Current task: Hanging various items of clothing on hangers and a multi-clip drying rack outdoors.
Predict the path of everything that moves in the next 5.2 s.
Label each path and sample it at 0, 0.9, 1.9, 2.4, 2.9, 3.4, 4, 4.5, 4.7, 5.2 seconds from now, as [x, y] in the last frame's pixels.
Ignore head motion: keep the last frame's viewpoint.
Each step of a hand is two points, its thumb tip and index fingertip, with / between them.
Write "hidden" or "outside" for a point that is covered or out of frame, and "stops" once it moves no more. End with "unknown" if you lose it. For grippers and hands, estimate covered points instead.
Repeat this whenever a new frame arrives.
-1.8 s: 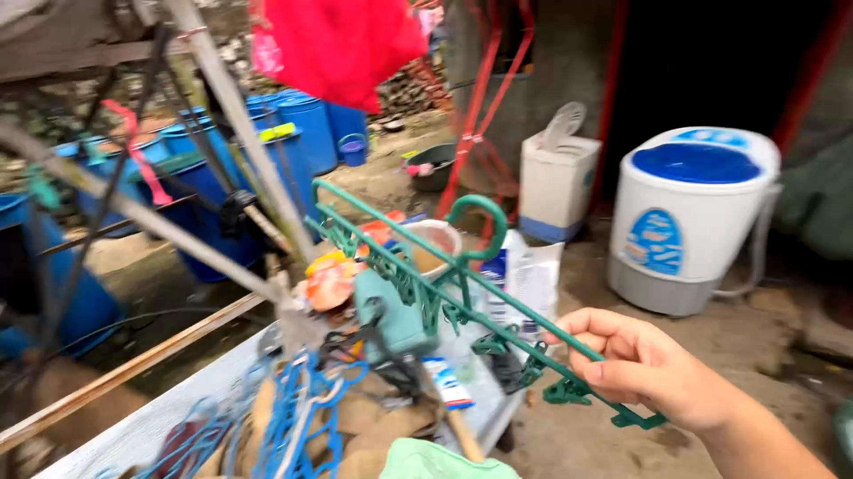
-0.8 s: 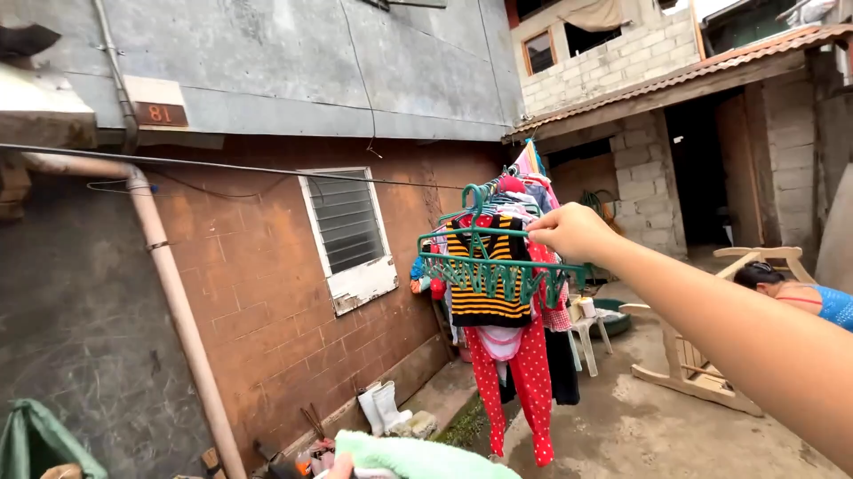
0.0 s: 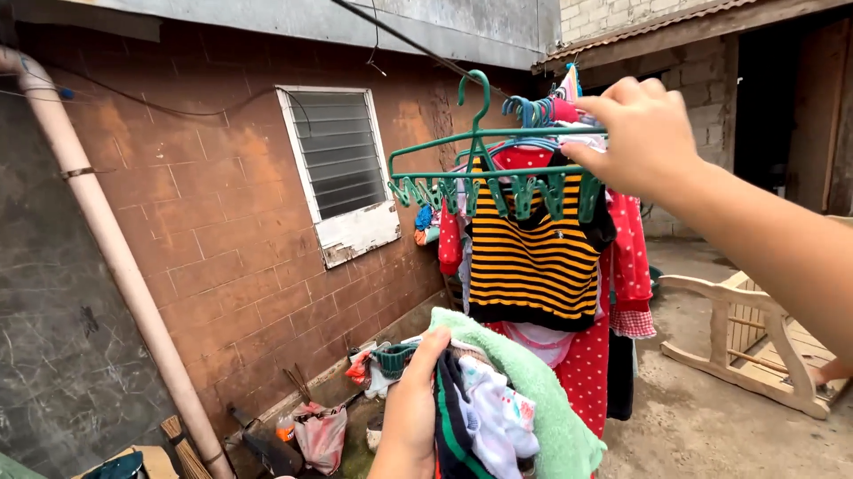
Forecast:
green multi-clip hanger: [486, 162] [482, 163] [476, 177] [491, 168] [491, 173] [489, 166] [482, 167] [496, 166] [488, 170] [488, 170]
light green towel: [540, 392] [626, 312] [626, 293] [622, 289] [623, 291] [618, 290] [632, 317] [626, 322] [593, 329] [593, 329]
brown corduroy shorts: hidden [488, 379] hidden hidden hidden hidden hidden hidden [588, 377] [505, 403]
white pants with floral waistband: [496, 419] [474, 407] [597, 330] [598, 326] [601, 324] [588, 320] [595, 337] [570, 333] [560, 353] [485, 448]
dark pants with colorful stripes: [453, 426] [437, 400] [555, 332] [569, 328] [572, 332] [556, 334] [556, 345] [537, 337] [531, 365] [441, 471]
gray shorts with green and orange waistband: [393, 359] [397, 354] [533, 254] [551, 261] [562, 249] [553, 238] [565, 243] [550, 216] [502, 259] [384, 371]
left hand: [437, 335]/[464, 337] [432, 331]/[448, 324] [581, 254]/[589, 256] [595, 259]/[583, 278] [599, 247]/[592, 260] [589, 238]/[581, 246] [601, 258]/[589, 263] [586, 235]/[578, 237] [547, 251]/[537, 271] [442, 356]/[450, 341]
right hand: [568, 145]/[573, 115] [667, 221]/[670, 234] [596, 155]/[572, 162] [618, 180]/[612, 188] [619, 175]/[616, 191] [618, 168]/[614, 181] [606, 173]/[614, 186] [614, 186]/[614, 175] [746, 179]/[758, 167] [512, 343]/[499, 330]

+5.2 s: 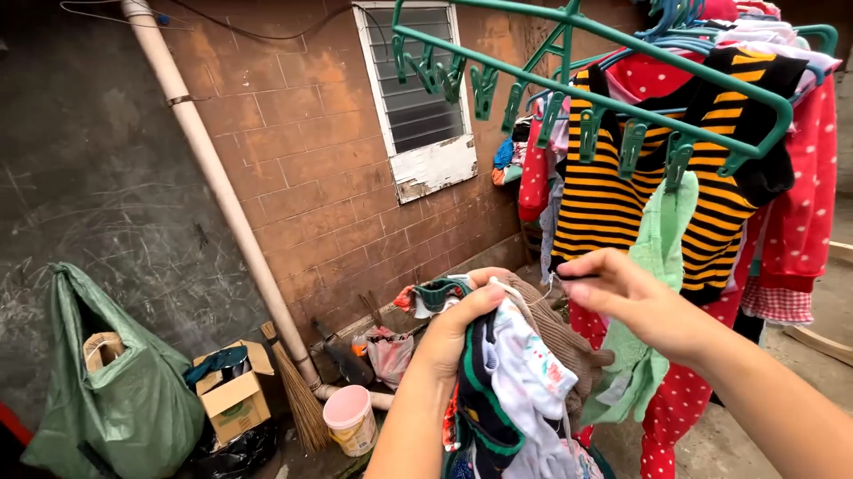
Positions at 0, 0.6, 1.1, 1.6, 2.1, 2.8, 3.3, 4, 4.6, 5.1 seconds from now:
green multi-clip hanger: [566, 69] [566, 69] [566, 69] [566, 69] [566, 69] [549, 90] [537, 98] [552, 106] [528, 108] [525, 103]
brown corduroy shorts: [560, 346] [574, 323] [512, 351] [485, 369] [348, 306] [319, 283] [329, 264] [334, 283] [358, 296] [363, 264]
white pants with floral waistband: [530, 386] [437, 408] [474, 367] [366, 399] [255, 326] [274, 308] [289, 281] [299, 287] [308, 303] hidden
dark pants with colorful stripes: [482, 399] [398, 430] [444, 371] [313, 403] [213, 360] [237, 300] [253, 259] [250, 250] [272, 280] [344, 324]
gray shorts with green and orange waistband: [433, 297] [355, 342] [409, 305] [365, 304] [221, 262] [287, 192] [303, 128] [275, 94] [304, 154] [484, 316]
left hand: [495, 289]/[506, 275] [405, 330]/[428, 322] [479, 321]/[484, 316] [398, 345]/[369, 343] [246, 260]/[237, 246] [287, 199]/[290, 185] [311, 159]/[296, 151] [314, 153]/[312, 148] [324, 192]/[317, 179] [468, 327]/[453, 243]
right hand: [578, 285]/[565, 270] [562, 227]/[546, 231] [571, 289]/[540, 305] [531, 332]/[531, 299] [409, 241]/[424, 222] [378, 49]/[389, 47] [365, 62]/[362, 83] [361, 149]/[363, 153] [400, 170]/[392, 146] [380, 182]/[382, 168]

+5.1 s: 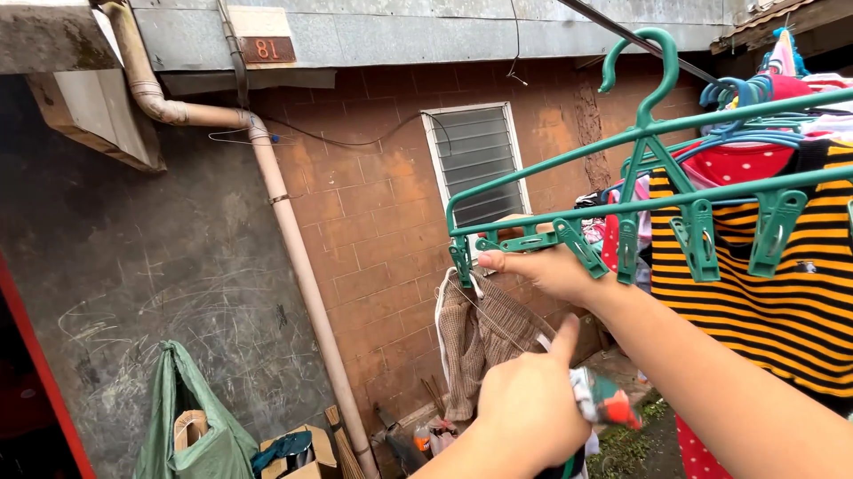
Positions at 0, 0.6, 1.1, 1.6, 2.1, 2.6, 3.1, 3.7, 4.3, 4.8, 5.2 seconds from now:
green multi-clip hanger: [653, 180] [682, 166] [682, 160] [686, 154] [717, 147] [717, 147] [717, 147] [705, 150] [697, 147] [692, 151] [684, 152]
brown corduroy shorts: [480, 339] [463, 342] [572, 400] [579, 407] [600, 379] stops
white pants with floral waistband: hidden hidden [499, 411] [526, 395] [533, 386] [714, 465] [735, 462] [631, 449] [657, 434] [707, 444] [684, 465]
dark pants with colorful stripes: [445, 405] [516, 459] [449, 434] [493, 415] [514, 452] outside outside [541, 453] [587, 416] [652, 454] [625, 439]
gray shorts with green and orange waistband: [606, 402] [530, 357] [469, 321] [484, 281] [436, 340] [466, 412] [582, 452] [552, 308] [562, 264] [646, 320] [649, 292]
left hand: [590, 414]/[559, 320] [533, 377]/[524, 364] [485, 328]/[484, 313] [508, 293]/[493, 280] [478, 311]/[477, 327] [534, 396]/[546, 397] [663, 468]/[641, 469] [581, 324]/[573, 307] [603, 274]/[585, 256] [672, 323]/[653, 308] [659, 305]/[636, 306]
right hand: [485, 258]/[484, 246] [515, 262]/[520, 250] [514, 247]/[523, 261] [521, 251]/[525, 241] [566, 393]/[565, 380] [670, 300]/[657, 313] [791, 269]/[776, 282] [626, 238]/[605, 249] [629, 254]/[631, 235] [687, 233]/[657, 238] [672, 231]/[644, 237]

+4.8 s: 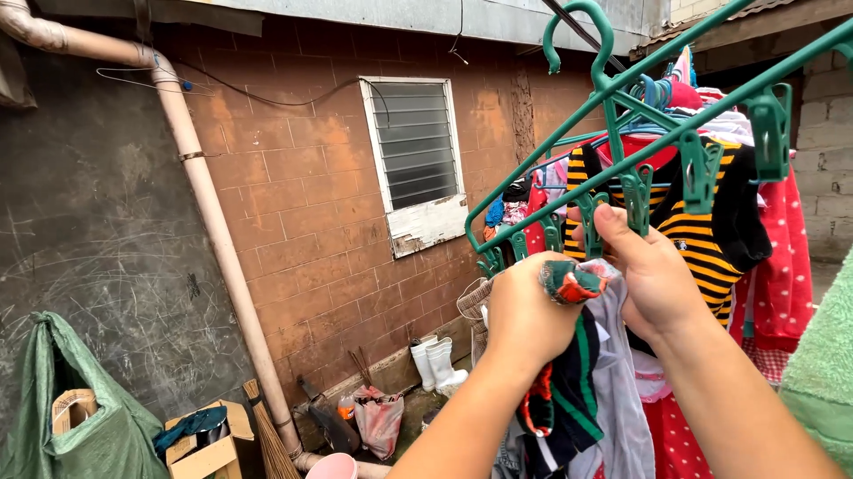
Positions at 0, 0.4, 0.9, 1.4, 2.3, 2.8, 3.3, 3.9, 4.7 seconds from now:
green multi-clip hanger: [620, 140] [614, 140] [614, 142] [615, 140] [615, 140] [598, 150] [596, 147] stops
white pants with floral waistband: [613, 373] [596, 391] [594, 398] [584, 306] stops
dark pants with colorful stripes: [566, 392] [547, 382] [549, 377] [616, 373] [738, 344] [630, 338] [608, 349] [602, 350] [651, 355]
gray shorts with green and orange waistband: [570, 283] [574, 261] [546, 234] [526, 386] [604, 394] [543, 369] [535, 298] [506, 322] [573, 344]
left hand: [590, 285]/[576, 274] [581, 271]/[563, 272] [579, 246]/[560, 230] [509, 256]/[512, 280] [648, 400]/[623, 378] [571, 354]/[555, 332] [557, 252]/[542, 251] [554, 257]/[539, 273] [621, 223]/[604, 221]
right hand: [607, 212]/[583, 216] [596, 210]/[572, 214] [599, 213]/[587, 209] [640, 351]/[631, 333] [695, 200]/[681, 192] [597, 186]/[576, 201] [606, 175]/[600, 210] [657, 168]/[612, 198] [655, 153]/[627, 162]

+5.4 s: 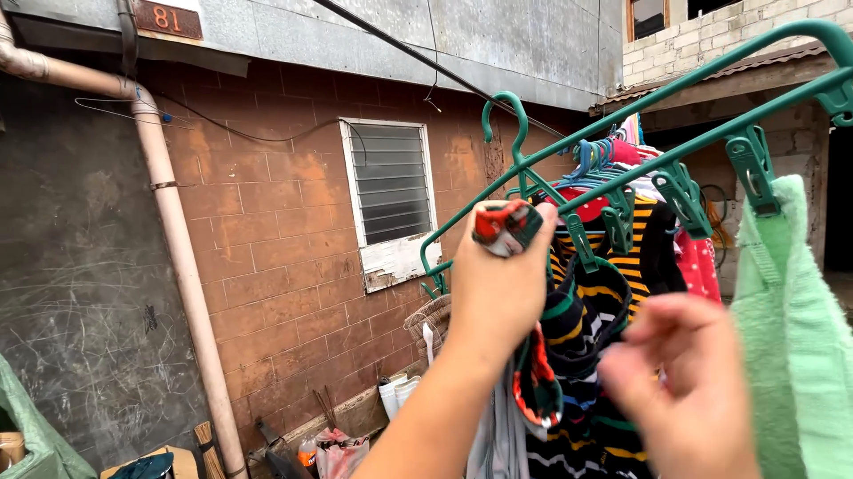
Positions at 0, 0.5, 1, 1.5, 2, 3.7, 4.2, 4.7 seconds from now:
green multi-clip hanger: [546, 200] [546, 200] [548, 213] [550, 210] [550, 209] [568, 204] [531, 227] hidden
gray shorts with green and orange waistband: [526, 373] [656, 392] [607, 368] [585, 354] [660, 421] [619, 363] [619, 363] hidden
left hand: [560, 220]/[532, 224] [619, 267]/[603, 277] [586, 236]/[591, 245] [592, 223]/[583, 237] [712, 332]/[685, 288] unknown
right hand: [610, 358]/[647, 308] [687, 212]/[655, 216] [636, 193]/[618, 225] [630, 203]/[634, 236] [675, 201]/[649, 228] [632, 184]/[638, 188] unknown

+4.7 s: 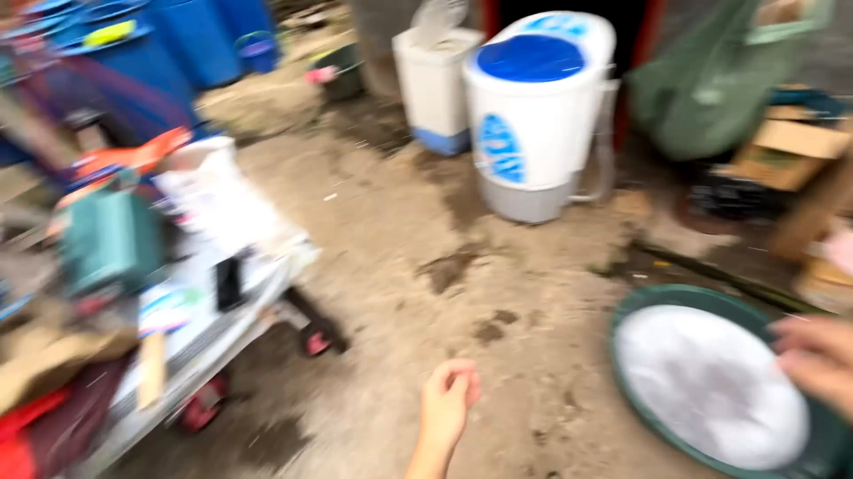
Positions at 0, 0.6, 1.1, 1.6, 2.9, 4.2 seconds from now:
left hand: [460, 376]/[467, 371] outside outside outside unknown

